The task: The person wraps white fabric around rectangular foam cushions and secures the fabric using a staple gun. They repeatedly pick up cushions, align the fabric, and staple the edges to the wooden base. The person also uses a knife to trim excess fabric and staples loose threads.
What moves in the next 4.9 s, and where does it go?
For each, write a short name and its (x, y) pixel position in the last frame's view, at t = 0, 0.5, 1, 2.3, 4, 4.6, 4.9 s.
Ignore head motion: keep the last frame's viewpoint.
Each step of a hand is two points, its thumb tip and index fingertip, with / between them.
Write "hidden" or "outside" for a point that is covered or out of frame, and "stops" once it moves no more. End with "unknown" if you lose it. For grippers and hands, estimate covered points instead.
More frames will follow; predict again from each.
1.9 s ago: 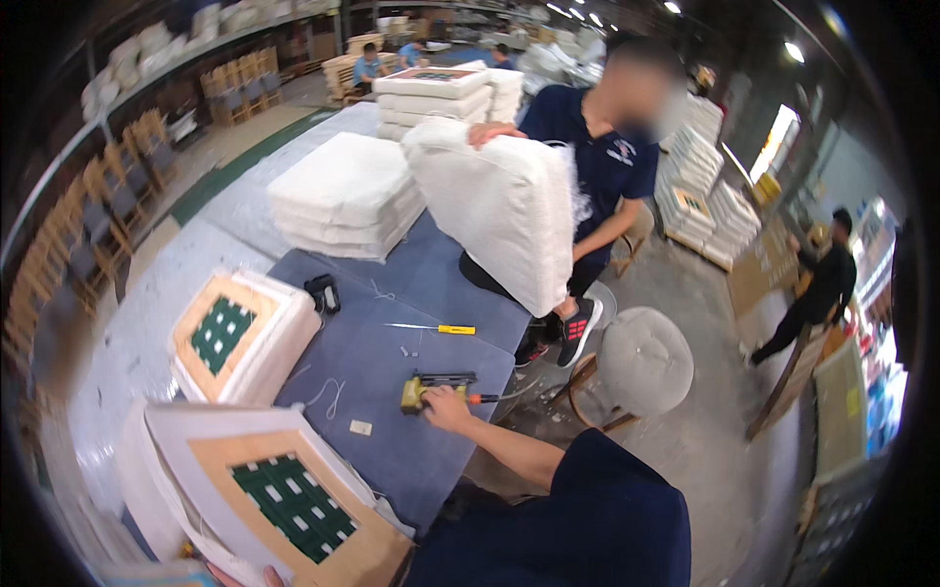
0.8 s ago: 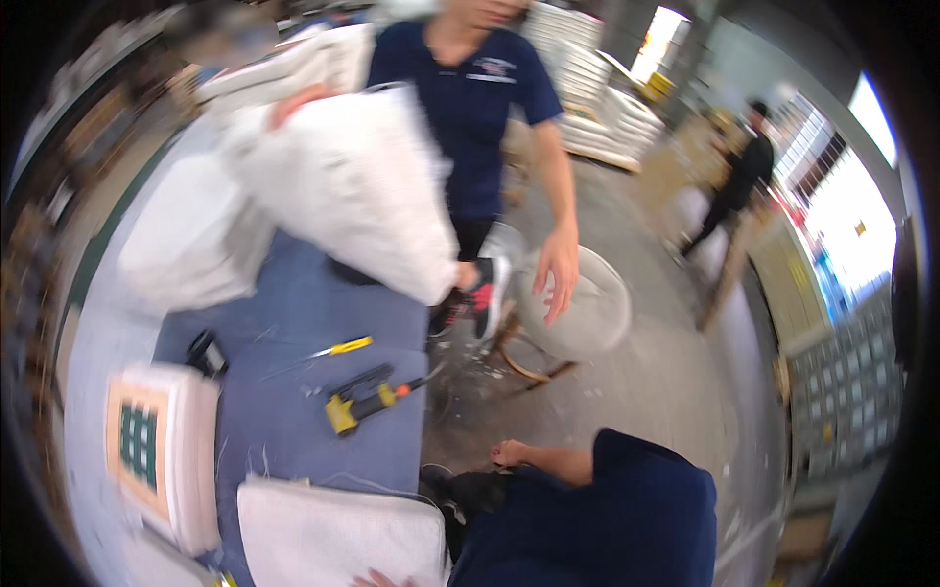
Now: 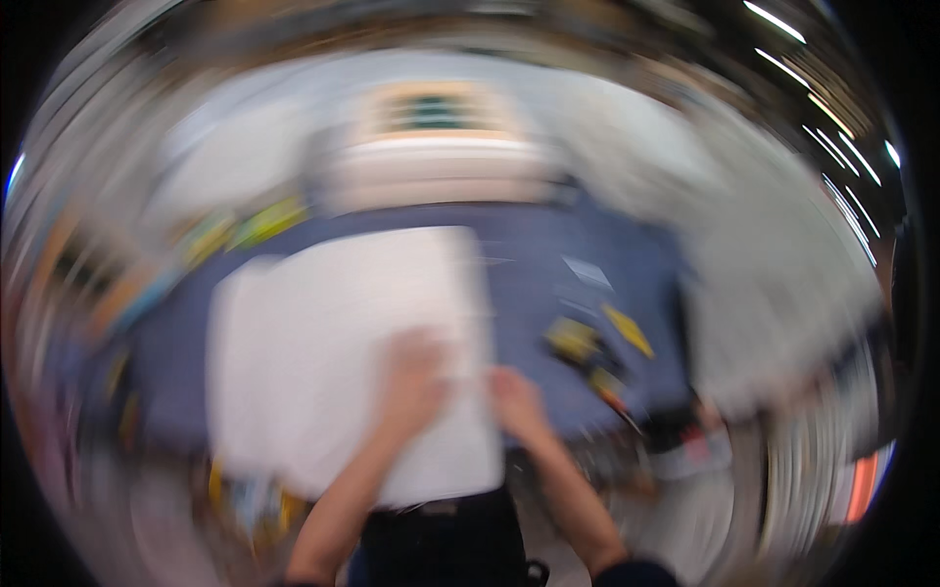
white fabric-covered cushion with wooden base: (360, 360) (322, 432) stops
left hand: (445, 387)/(442, 350) (429, 473)/(427, 441) (425, 478)/(415, 467) (371, 574)/(367, 557) (368, 551)/(366, 537) (364, 551)/(362, 538) (325, 583)/(326, 575)
right hand: (486, 386)/(482, 380) (486, 535)/(490, 522) (491, 529)/(488, 518) (455, 531)/(461, 510) outside outside (520, 572)/(521, 571)

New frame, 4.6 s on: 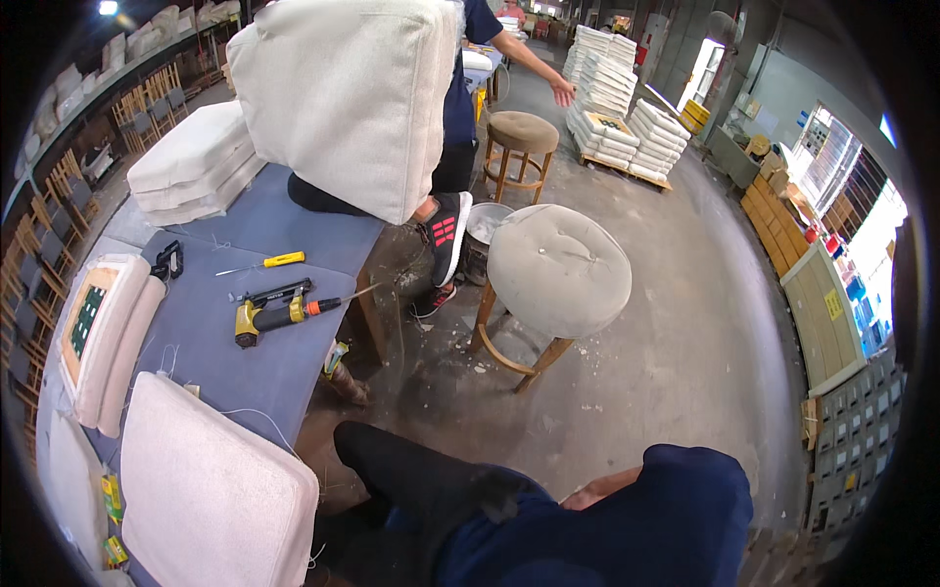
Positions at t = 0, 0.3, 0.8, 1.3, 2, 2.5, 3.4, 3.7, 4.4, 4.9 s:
white fabric-covered cushion with wooden base: (217, 492) (217, 492) (210, 536) (205, 519) (211, 517) (222, 513) (218, 517) (218, 501) (217, 483) (221, 464)
left hand: (369, 565)/(359, 557) outside (312, 467)/(273, 440) (320, 456)/(287, 430) (269, 435)/(238, 413) (184, 381)/(165, 372) (173, 361)/(159, 361) (162, 387)/(149, 383) (147, 388)/(146, 389) (147, 357)/(146, 350)
right hand: (543, 503)/(543, 517) (499, 466)/(501, 464) (312, 436)/(308, 443) (309, 429)/(302, 430) (310, 420)/(301, 425) (324, 447)/(314, 455) (331, 447)/(320, 456) (312, 482)/(308, 490) (285, 480)/(301, 504) (344, 422)/(341, 425)

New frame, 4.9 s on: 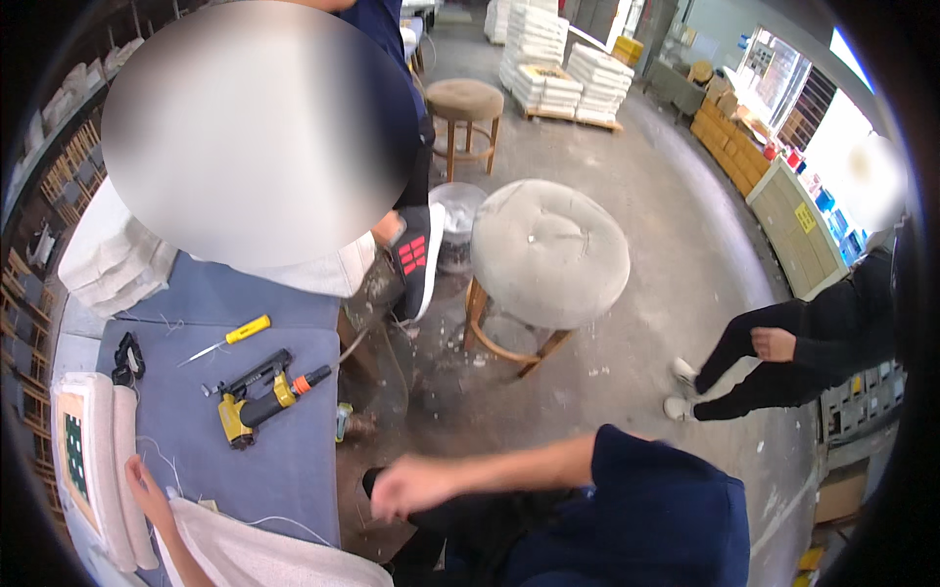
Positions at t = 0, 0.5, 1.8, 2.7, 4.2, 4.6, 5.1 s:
white fabric-covered cushion with wooden base: (264, 558) (262, 571) outside outside hidden hidden hidden
left hand: (145, 477)/(140, 469) outside/(279, 567) (386, 581)/(364, 571) (370, 575)/(361, 566) unknown
right hand: (381, 496)/(378, 497) (503, 43)/(505, 46) (342, 536)/(335, 553) (339, 536)/(324, 553) unknown

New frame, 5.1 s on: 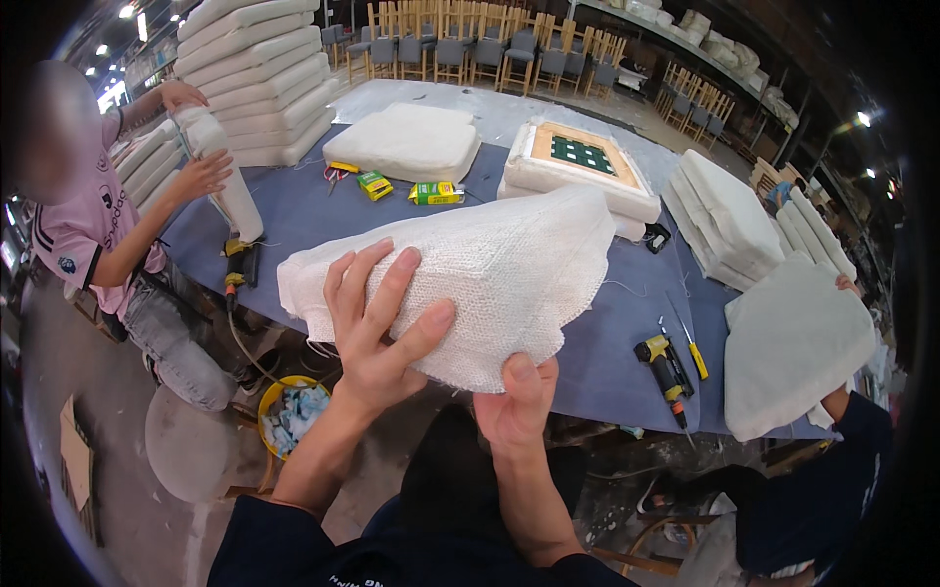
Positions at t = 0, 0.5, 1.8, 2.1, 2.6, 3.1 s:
yellow pneumatic staple gun: (664, 368) (664, 368) (641, 355) (653, 320) (598, 277) (636, 332)
white fabric-covered cushion with wooden base: (455, 279) (426, 239) (565, 224) (543, 189) (530, 186) (521, 190)
left hand: (436, 332)/(456, 306) (433, 302)/(426, 175) (609, 190)/(631, 172) (637, 218)/(658, 193) (611, 204)/(659, 202) (631, 223)/(660, 195)
right hand: (514, 359)/(499, 298) (438, 305)/(423, 277) (637, 364)/(646, 353) (638, 322)/(642, 307) (578, 265)/(585, 250) (625, 338)/(644, 326)

